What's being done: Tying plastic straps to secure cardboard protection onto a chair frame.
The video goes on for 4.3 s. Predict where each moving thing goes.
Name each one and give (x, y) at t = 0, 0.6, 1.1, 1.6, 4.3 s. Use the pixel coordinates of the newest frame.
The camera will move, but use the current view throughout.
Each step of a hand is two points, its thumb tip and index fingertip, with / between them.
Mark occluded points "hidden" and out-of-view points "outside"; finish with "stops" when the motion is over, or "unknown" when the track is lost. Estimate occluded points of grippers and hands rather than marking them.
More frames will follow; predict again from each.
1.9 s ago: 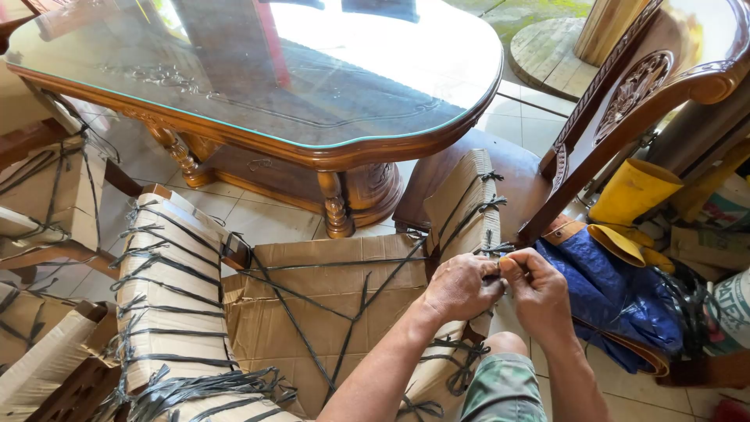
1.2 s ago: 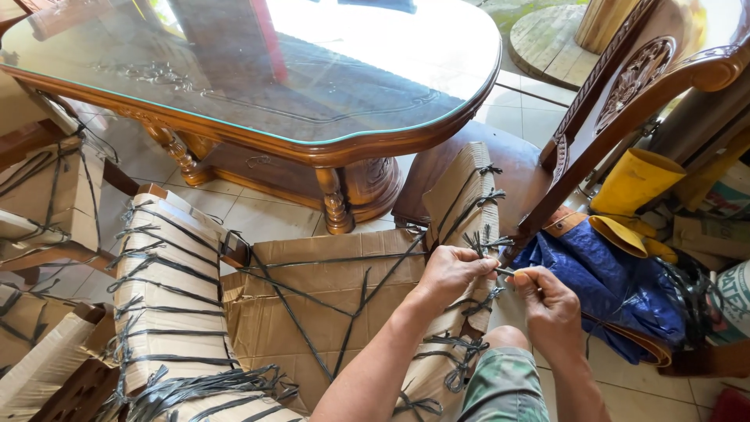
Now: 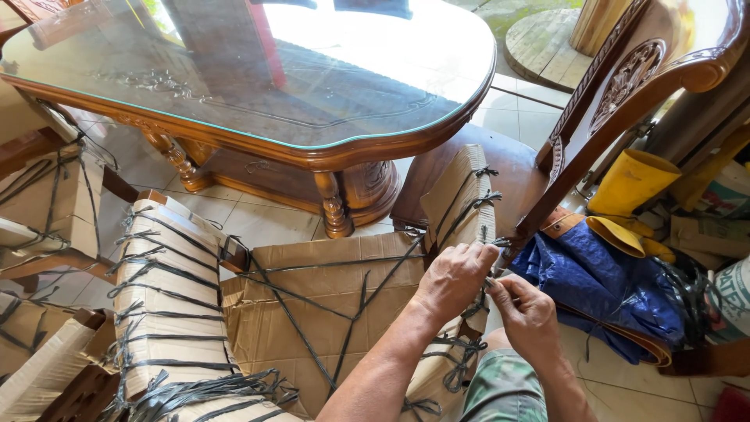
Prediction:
left hand: (480, 266)/(489, 252) (485, 269)/(490, 260) (478, 261)/(482, 248) (471, 267)/(467, 246) outside
right hand: (493, 286)/(490, 291) (490, 270)/(477, 257) (496, 263)/(493, 257) (503, 276)/(503, 269) unknown

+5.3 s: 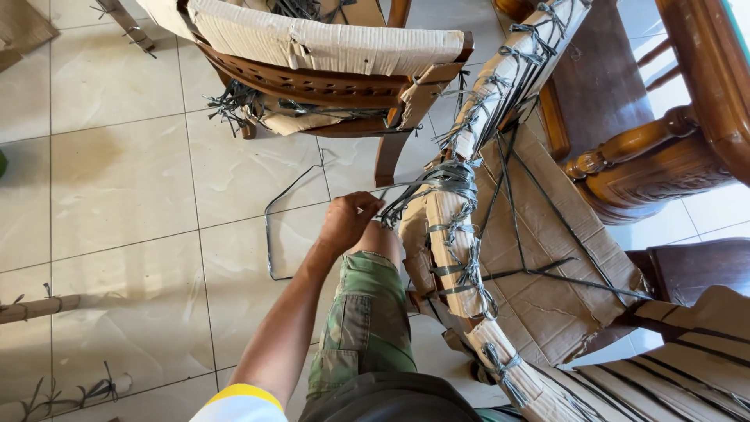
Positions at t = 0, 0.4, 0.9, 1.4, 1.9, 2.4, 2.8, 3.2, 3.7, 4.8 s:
dark grey plastic strap: (396, 188) (400, 136) (724, 163) outside outside (714, 204) (708, 194) (727, 232) (742, 239) outside
left hand: (381, 204)/(376, 204) (358, 149)/(361, 155) outside unknown

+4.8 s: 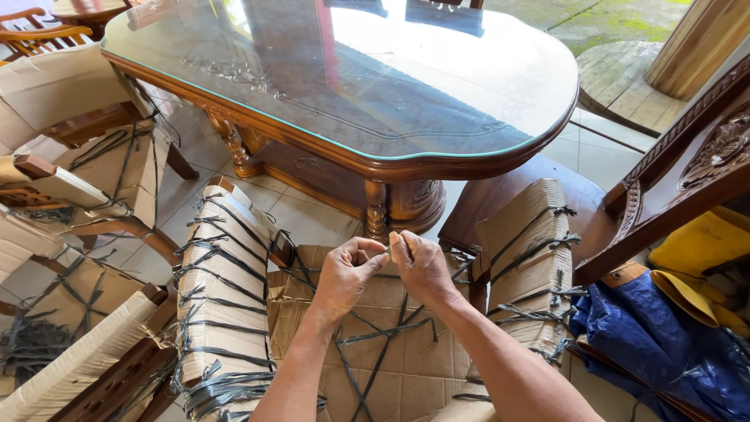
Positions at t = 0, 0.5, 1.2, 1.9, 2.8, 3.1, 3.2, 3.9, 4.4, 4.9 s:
dark grey plastic strap: (388, 250) (379, 245) (396, 244) (428, 227) (410, 305) (428, 330) (428, 346) (472, 368) (507, 387) (570, 394)
left hand: (385, 255)/(385, 252) (378, 248)/(382, 253) (378, 246)/(379, 247) (375, 246)/(375, 248) (405, 297)/(402, 299) (422, 326)/(417, 323) (415, 341)/(411, 339) (393, 340)/(393, 350) (451, 344)/(428, 349) (523, 315)/(527, 330)
right hand: (391, 236)/(399, 254) (381, 247)/(384, 246) (417, 215)/(418, 248) (508, 197)/(495, 219) (704, 352)/(690, 370) (599, 402)/(595, 404) (528, 399)/(519, 399) (448, 381)/(439, 373) (545, 412)/(538, 417) (586, 397)/(580, 413)

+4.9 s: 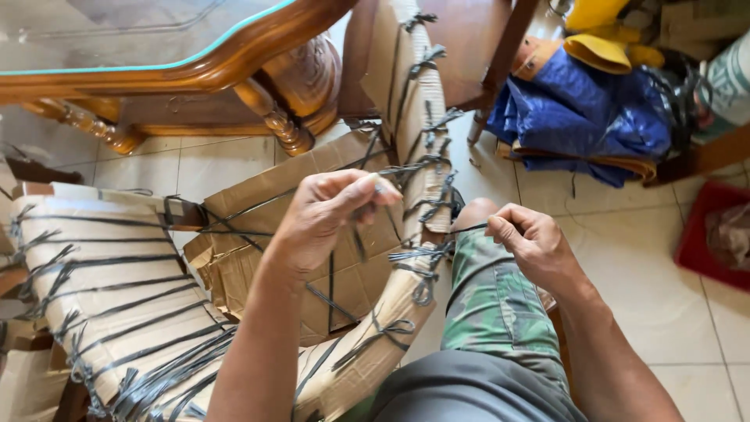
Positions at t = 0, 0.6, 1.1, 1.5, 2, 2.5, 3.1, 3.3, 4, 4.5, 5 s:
dark grey plastic strap: (463, 230) (453, 199) (446, 192) (462, 189) (452, 194) (424, 204) (437, 196) (431, 196) (465, 209) (434, 208) (440, 201)
left hand: (371, 181)/(387, 193) (442, 218)/(450, 201) (443, 207)/(443, 201) (440, 191)/(441, 194) (438, 187)/(432, 197) (426, 177)/(423, 187) (446, 216)/(426, 213) (430, 206)/(419, 214) (434, 195)/(437, 202) (441, 215)/(440, 210) (443, 214)/(437, 210)
right hand: (492, 219)/(492, 235) (462, 198)/(465, 206) (453, 198)/(443, 168) (521, 166)/(502, 179) (474, 193)/(474, 149) (430, 211)/(427, 196) (441, 192)/(438, 205) (444, 196)/(447, 204) (507, 206)/(503, 218) (461, 199)/(452, 196) (453, 196)/(449, 199)

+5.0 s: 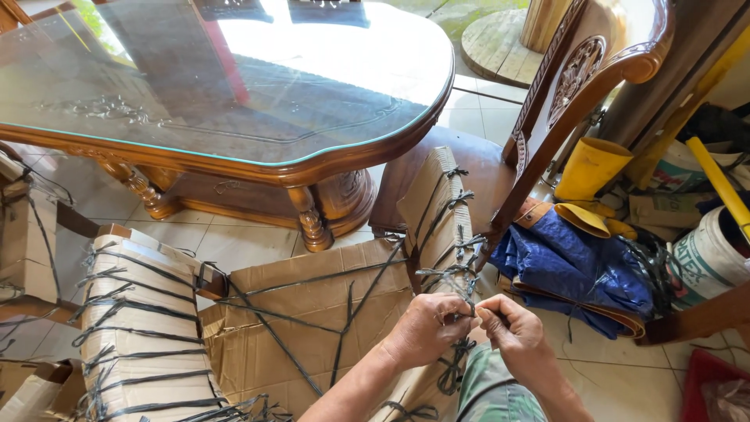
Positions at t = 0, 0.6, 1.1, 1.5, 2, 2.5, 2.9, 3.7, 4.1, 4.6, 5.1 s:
left hand: (476, 323)/(470, 320) (476, 312)/(472, 314) (475, 311)/(469, 315) (476, 310)/(468, 317) (471, 302)/(466, 306) (467, 320)/(458, 290) (466, 318)/(460, 289) (467, 313)/(464, 301) (469, 324)/(469, 312) (471, 323)/(459, 322) (450, 323)/(445, 322)

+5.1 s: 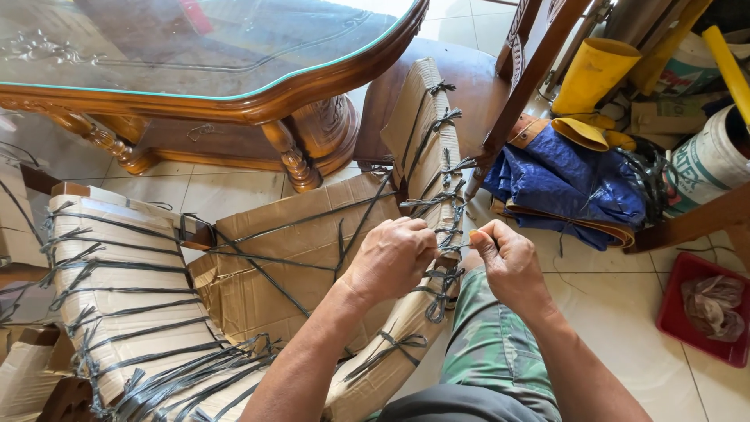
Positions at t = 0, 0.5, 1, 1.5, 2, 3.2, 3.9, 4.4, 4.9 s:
dark grey plastic strap: (451, 247) (453, 250) (456, 250) (452, 251) (453, 256) (456, 251) (461, 259) stops
left hand: (433, 254)/(428, 254) (429, 259)/(423, 259) (447, 259)/(433, 257) (439, 261)/(436, 258) (446, 268)/(437, 260) (446, 249)/(445, 245) (457, 255)/(453, 250) stops
right hand: (473, 234)/(474, 246) (484, 247)/(481, 258) (483, 243)/(479, 254) (467, 246)/(461, 244) (458, 242)/(464, 245) (469, 249)/(473, 242) stops

